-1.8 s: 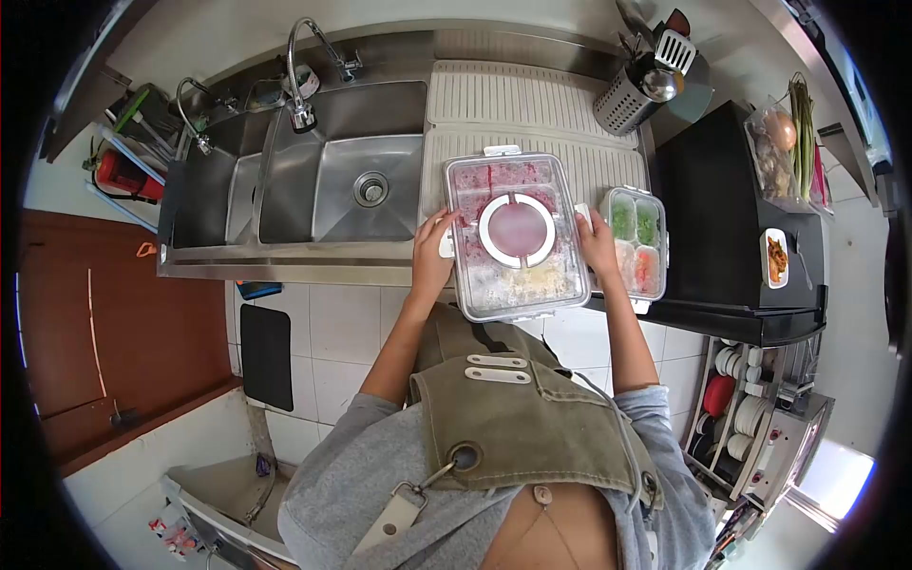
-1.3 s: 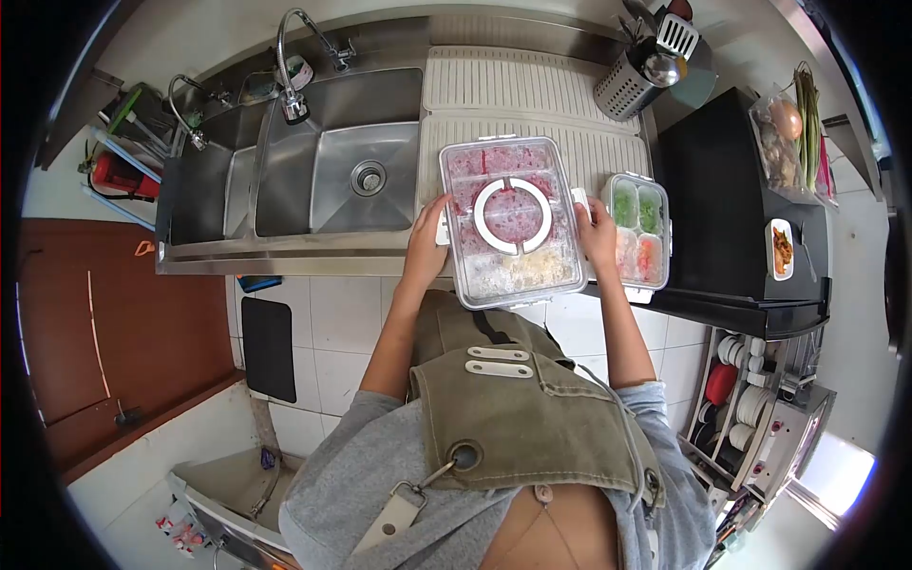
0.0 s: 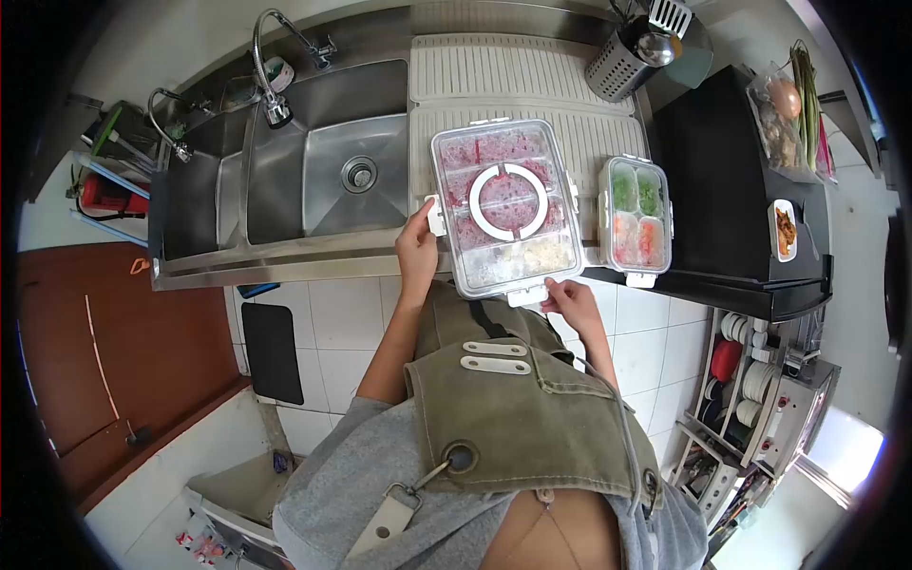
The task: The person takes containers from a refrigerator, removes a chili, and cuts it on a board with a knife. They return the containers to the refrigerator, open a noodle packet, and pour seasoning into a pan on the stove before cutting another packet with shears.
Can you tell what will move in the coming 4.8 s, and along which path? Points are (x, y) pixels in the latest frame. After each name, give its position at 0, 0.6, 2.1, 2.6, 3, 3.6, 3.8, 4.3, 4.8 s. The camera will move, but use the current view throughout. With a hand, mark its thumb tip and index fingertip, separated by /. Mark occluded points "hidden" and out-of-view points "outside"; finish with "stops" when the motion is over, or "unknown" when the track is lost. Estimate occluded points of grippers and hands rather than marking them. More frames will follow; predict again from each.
left hand: (432, 230)/(433, 200) (440, 222)/(432, 207) (428, 219)/(423, 204) (438, 227)/(428, 210) (439, 229)/(427, 214) (440, 228)/(433, 214) (439, 228)/(433, 214) (455, 167)/(445, 138) (491, 123)/(487, 135)
right hand: (550, 280)/(548, 297) (579, 196)/(580, 190) (579, 198)/(583, 191) (580, 198)/(582, 190) (580, 201)/(583, 194) (576, 208)/(574, 205) (574, 205)/(573, 204) (576, 202)/(572, 194) (575, 202)/(580, 190)

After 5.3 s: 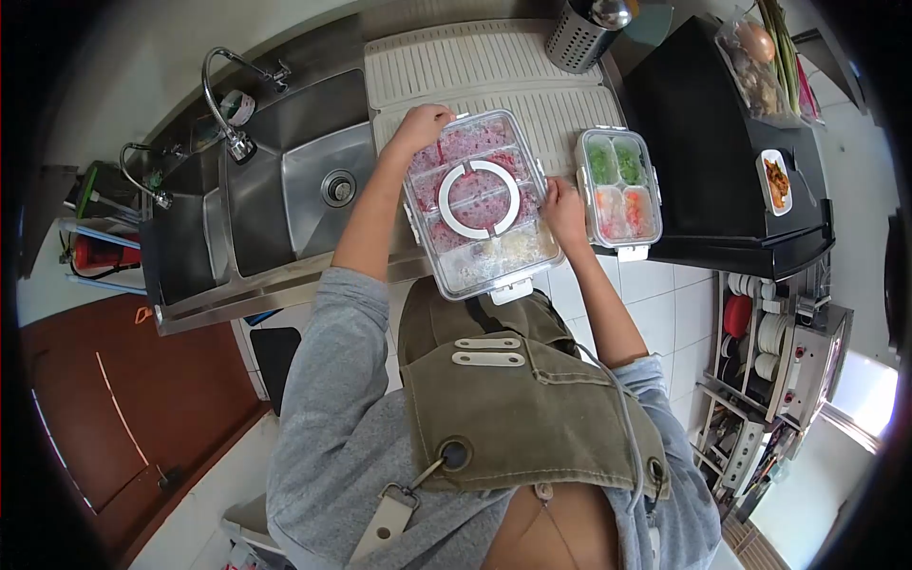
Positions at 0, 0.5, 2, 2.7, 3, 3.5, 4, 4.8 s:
large clear container with white ring handle: (479, 204) (482, 204) (489, 290) (701, 357) (702, 298) (705, 233) (701, 215) (699, 185)
black mini refrigerator door: (748, 254) (748, 254) (773, 336) (765, 337) (780, 318) (782, 309) (775, 312) (772, 313)
left hand: (454, 119)/(450, 116) (453, 118)/(448, 116) (433, 360)/(432, 340) (641, 366)/(638, 359) (658, 309)/(655, 308) (674, 252)/(672, 250) (679, 226)/(674, 221) (665, 178)/(663, 182)
right hand: (549, 184)/(548, 182) (509, 292)/(513, 240) (776, 404)/(774, 398) (793, 413)/(791, 406) (796, 410)/(793, 404) (804, 404)/(802, 401) stops

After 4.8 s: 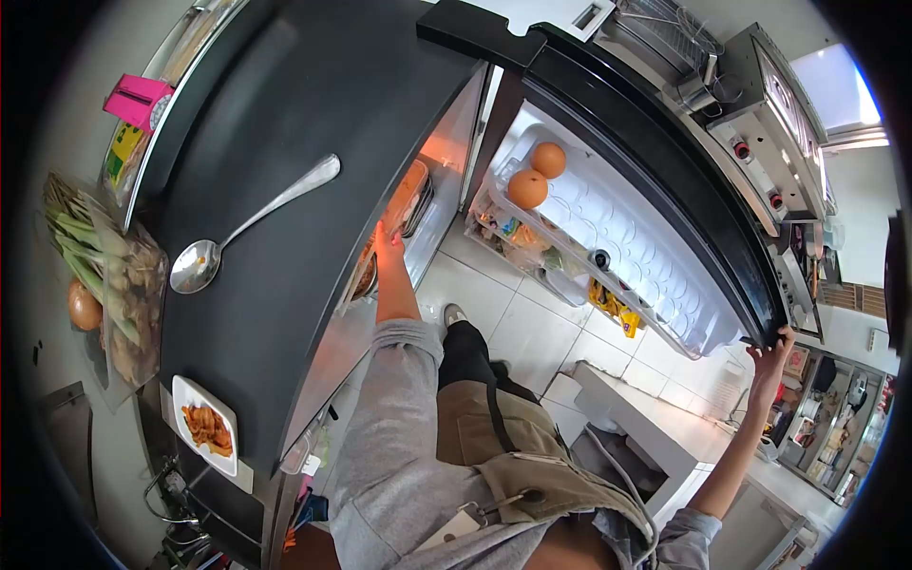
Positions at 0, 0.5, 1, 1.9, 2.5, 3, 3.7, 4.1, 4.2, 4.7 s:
small four-compartment vegetable container: (302, 450) (302, 450) (267, 425) (270, 425) (420, 444) (429, 252) (420, 187) hidden hidden hidden
black mini refrigerator door: (634, 221) (627, 271) (645, 383) (681, 412) (711, 415) (761, 358) (821, 292) hidden hidden (536, 415)
left hand: (374, 218)/(384, 215) (381, 400)/(377, 390) (302, 445)/(315, 429) (290, 443)/(298, 434) (431, 479)/(423, 463) (440, 292)/(437, 284) (425, 187)/(420, 187) (481, 378)/(478, 368) (480, 399)/(480, 383) (472, 433)/(463, 403)
right hand: (784, 339)/(782, 327) (782, 321)/(779, 310) (780, 343)/(776, 332) (776, 356)/(773, 343) (782, 346)/(780, 334) (779, 347)/(777, 336) (764, 387)/(763, 377) (720, 440)/(727, 431) (706, 458)/(717, 447) (535, 468)/(538, 460)

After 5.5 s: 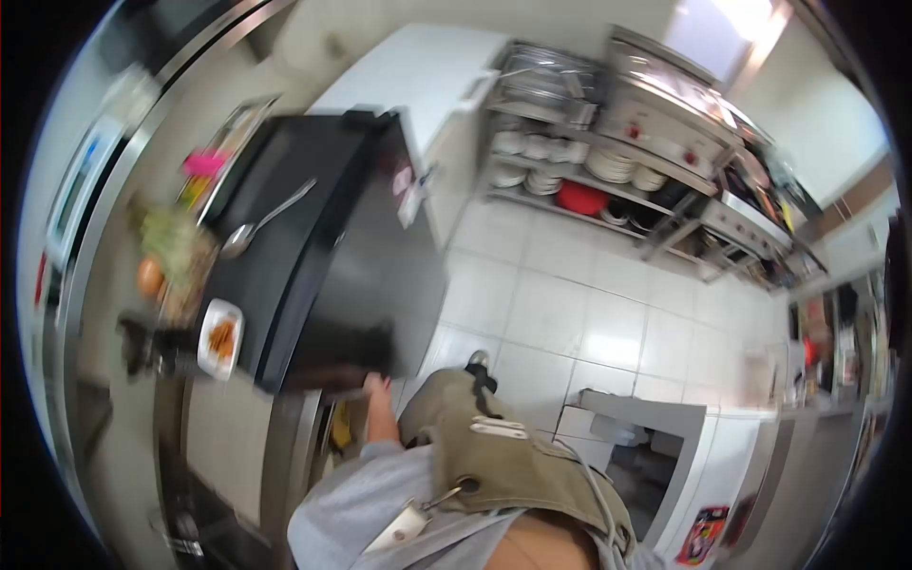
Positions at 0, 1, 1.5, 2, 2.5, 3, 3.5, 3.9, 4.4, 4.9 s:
black mini refrigerator door: (373, 256) (345, 310) (345, 310) (345, 310) (345, 310) (345, 310) (345, 310) (345, 310) hidden hidden
red noodle packet: (703, 534) (703, 534) (703, 534) (703, 534) (703, 534) (703, 534) (703, 534) (703, 534) (701, 529) (718, 505)
left hand: (373, 371)/(375, 371) (561, 207)/(545, 194) (581, 229)/(579, 227) (711, 235)/(705, 238) (772, 208)/(773, 213) (763, 200)/(767, 206) (725, 253)/(716, 259) (718, 281)/(711, 283) (722, 320)/(717, 324) (754, 386)/(743, 395)
right hand: (545, 435)/(545, 436) (651, 311)/(646, 322) (713, 292)/(711, 299) (745, 313)/(741, 321) (761, 305)/(758, 312) (782, 296)/(781, 301) (776, 322)/(773, 329) (763, 386)/(759, 387) (682, 541)/(653, 548) (690, 517)/(680, 521)

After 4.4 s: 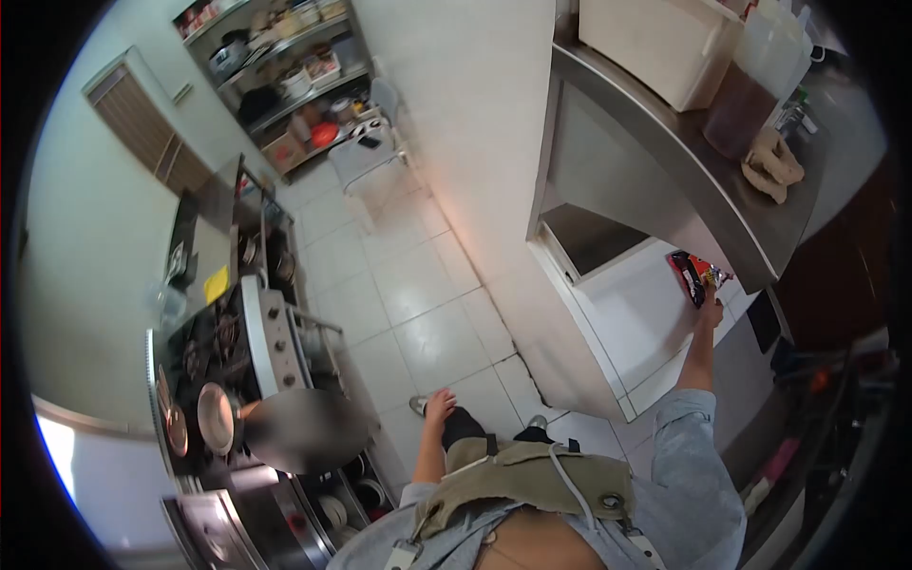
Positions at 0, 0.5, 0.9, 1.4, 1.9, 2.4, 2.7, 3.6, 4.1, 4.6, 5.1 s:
red noodle packet: (697, 276) (680, 290) (658, 355) (673, 373) (634, 401) (622, 409) (609, 410) (588, 414) (590, 411) (573, 405) (578, 404)
red and white seasoning sachet: hidden hidden hidden hidden hidden hidden hidden hidden hidden (633, 401) (635, 370)
left hand: (446, 391)/(450, 388) (580, 382)/(584, 375) (619, 364)/(604, 343) (638, 367)/(618, 338) (583, 362)/(620, 367) (583, 383)/(600, 375) (574, 387)/(580, 379) (561, 391)/(563, 386) (563, 389)/(563, 384) (524, 389)/(558, 377) (529, 385)/(564, 375)
right hand: (706, 283)/(711, 300) (692, 306)/(695, 310) (667, 381)/(674, 382) (673, 384)/(674, 376) (672, 430)/(672, 420) (637, 433)/(638, 426) (628, 426)/(630, 424) (595, 426)/(601, 402) (599, 423)/(603, 404) (659, 403)/(665, 401) (645, 396)/(650, 387)

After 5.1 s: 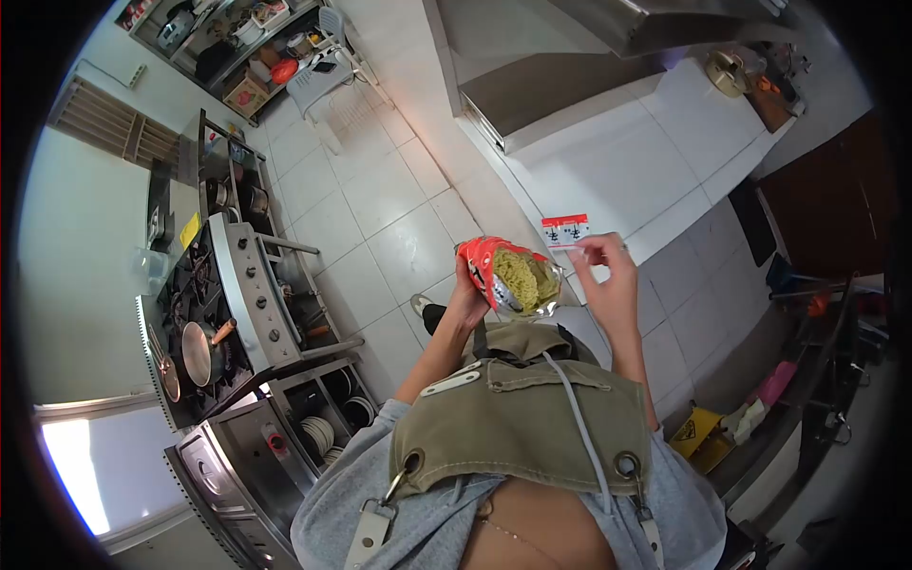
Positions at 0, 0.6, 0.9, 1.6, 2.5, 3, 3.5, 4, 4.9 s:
red noodle packet: (513, 278) (526, 285) (530, 282) (565, 181) (578, 165) (578, 165) (578, 165) hidden hidden
red and white seasoning sachet: (566, 231) (566, 231) (566, 231) (566, 231) (534, 237) (340, 296) (213, 301) (167, 338) (149, 361)
silver seasoning sachet: hidden hidden hidden (659, 272) (595, 290) (390, 261) (268, 254) (209, 305) (183, 345)
left hand: (452, 256)/(499, 247) (492, 258)/(508, 258) (498, 255)/(508, 252) (522, 162)/(533, 170) (534, 246)/(523, 231) (370, 297)/(375, 293) (249, 297)/(253, 298) (209, 323)/(206, 321) (169, 368)/(171, 368)
right hand: (577, 258)/(583, 247) (543, 299)/(550, 291) (546, 296)/(551, 282) (675, 285)/(680, 286) (598, 279)/(599, 278) (387, 246)/(394, 245) (265, 240)/(268, 235) (191, 303)/(196, 304) (170, 349)/(175, 344)

